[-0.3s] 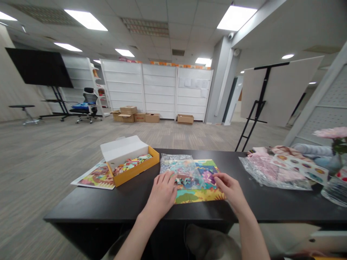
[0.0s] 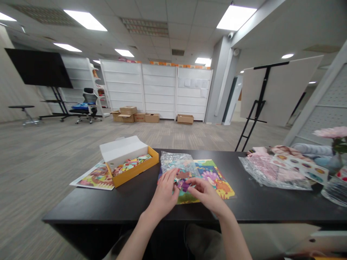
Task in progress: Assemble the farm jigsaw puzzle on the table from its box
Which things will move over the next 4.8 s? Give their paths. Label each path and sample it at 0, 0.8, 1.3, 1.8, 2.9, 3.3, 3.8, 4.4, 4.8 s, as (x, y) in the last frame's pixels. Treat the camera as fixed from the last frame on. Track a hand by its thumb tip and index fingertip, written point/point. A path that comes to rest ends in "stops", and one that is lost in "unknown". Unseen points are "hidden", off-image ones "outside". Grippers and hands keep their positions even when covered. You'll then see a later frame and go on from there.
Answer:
teal and orange jigsaw piece: hidden (219, 186) (213, 184) (210, 183) (213, 187) (208, 189) (209, 190) (188, 179) hidden
pink patterned jigsaw piece: hidden hidden hidden hidden hidden hidden (218, 185) (215, 180) (200, 184)
left hand: (173, 186)/(179, 169) (179, 190)/(184, 189) (180, 194)/(185, 191) (179, 194)/(184, 190) (183, 194)/(189, 188) (208, 207)/(208, 193) (208, 208)/(207, 195) (194, 193)/(193, 189) (167, 182)/(170, 170)
right hand: (187, 188)/(185, 184) (213, 182)/(213, 183) (211, 181)/(209, 178) (211, 183)/(205, 178) (208, 188)/(208, 180) (212, 186)/(210, 184) (211, 186)/(214, 186) (215, 178)/(215, 182) (201, 183)/(197, 185)

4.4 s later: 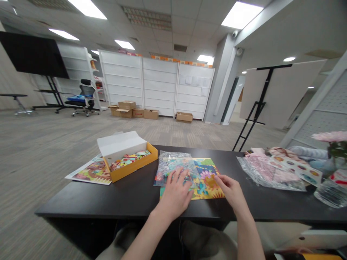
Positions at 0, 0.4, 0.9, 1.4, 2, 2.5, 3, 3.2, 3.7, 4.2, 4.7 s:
pink patterned jigsaw piece: (213, 178) (199, 182) (181, 174) hidden hidden hidden hidden hidden hidden hidden hidden
orange and pink jigsaw piece: hidden hidden hidden (211, 185) (214, 183) (183, 178) hidden hidden hidden hidden hidden
left hand: (192, 190)/(191, 187) (166, 179)/(169, 167) (168, 176)/(172, 165) (172, 183)/(176, 174) (170, 180)/(173, 174) (170, 178)/(177, 166) (177, 191)/(178, 182) (174, 188)/(174, 190) (176, 183)/(177, 183) (175, 178)/(176, 181) (173, 176)/(175, 177)
right hand: (214, 177)/(213, 181) (201, 181)/(196, 183) (181, 181)/(182, 167) (205, 189)/(207, 183) (211, 181)/(215, 182) (183, 183)/(180, 174) (204, 181)/(203, 183) (202, 187)/(200, 190) (191, 186)/(193, 185) (198, 191)/(199, 190) (201, 193)/(197, 183)

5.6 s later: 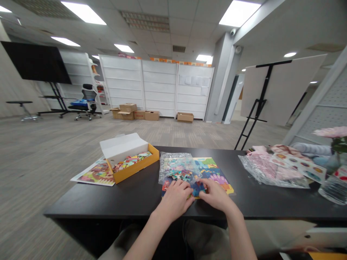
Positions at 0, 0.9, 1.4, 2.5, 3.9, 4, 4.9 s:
blue jigsaw piece: (197, 188) (201, 188) (180, 173) hidden hidden hidden hidden
dark blue jigsaw piece: hidden hidden hidden (192, 190) (189, 181) (186, 176) hidden
left hand: (194, 198)/(193, 195) (182, 183)/(181, 185) (170, 175)/(176, 167) (180, 188)/(177, 187) (180, 174)/(181, 167) (179, 173)/(181, 166) (171, 191)/(169, 191)
right hand: (202, 192)/(196, 181) (204, 182)/(203, 185) (183, 174)/(182, 179) (194, 195)/(196, 192) (190, 182)/(189, 183) (186, 178)/(186, 180) (186, 192)/(187, 193)

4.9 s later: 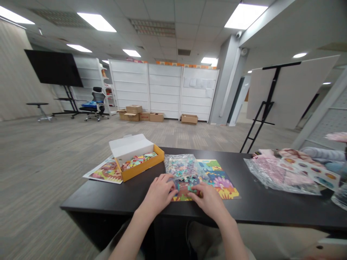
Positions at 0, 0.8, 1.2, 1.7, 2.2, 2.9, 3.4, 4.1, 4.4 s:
reddish brown jigsaw piece: (187, 191) (188, 193) (191, 193) (192, 193) (192, 193) (191, 187) (184, 177) hidden hidden
left hand: (175, 191)/(174, 191) (173, 184)/(173, 186) (174, 180)/(177, 179) (190, 207)/(187, 195) (190, 206)/(187, 194) (173, 185)/(178, 174) (170, 184)/(176, 168) (174, 185)/(177, 178) (175, 182)/(178, 175)
right hand: (190, 193)/(191, 194) (192, 198)/(194, 196) (196, 199)/(197, 194) (196, 198)/(195, 191) (194, 191)/(192, 190) (194, 186)/(194, 188) (182, 181)/(183, 167) (184, 205)/(186, 194) (187, 193)/(190, 190)

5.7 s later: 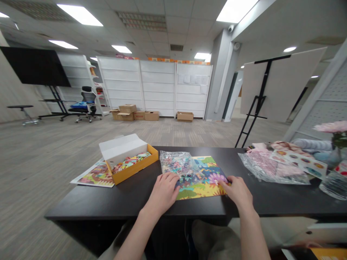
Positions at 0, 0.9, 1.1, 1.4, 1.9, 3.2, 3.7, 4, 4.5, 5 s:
pink flower jigsaw piece: (222, 180) (220, 181) (221, 181) (215, 176) (185, 170) hidden hidden hidden hidden hidden
left hand: (177, 187)/(181, 180) (176, 188)/(182, 176) (177, 186)/(181, 172) (177, 185)/(181, 171) (176, 180)/(181, 167) (176, 186)/(183, 178) (177, 185)/(182, 176) stops
right hand: (221, 179)/(226, 180) (220, 179)/(221, 181) (220, 180)/(223, 179) (217, 175)/(217, 175) (185, 178)/(184, 165) (211, 182)/(215, 177) (214, 178)/(212, 176) (216, 178)/(213, 177) (209, 181)/(212, 178) (215, 184)/(210, 178)

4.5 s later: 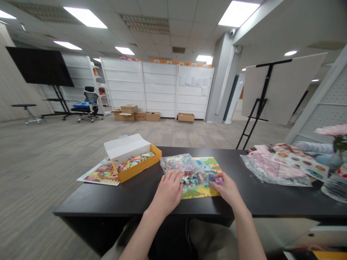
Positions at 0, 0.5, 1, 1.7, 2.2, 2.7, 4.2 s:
purple and pink jigsaw piece: (219, 180) (218, 181) (223, 177) (202, 184) (183, 172) hidden hidden
blue and orange jigsaw piece: hidden hidden hidden hidden (213, 178) (214, 183) (202, 175)
left hand: (180, 184)/(185, 174) (180, 184)/(185, 174) (181, 184)/(185, 173) (180, 182)/(184, 172) (179, 179)/(182, 168) (182, 186)/(185, 171) (178, 183)/(182, 168)
right hand: (212, 182)/(215, 179) (218, 184)/(213, 179) (216, 175)/(218, 172) (201, 180)/(198, 181) (186, 178)/(184, 168) (210, 184)/(214, 181) (205, 171)/(202, 171)

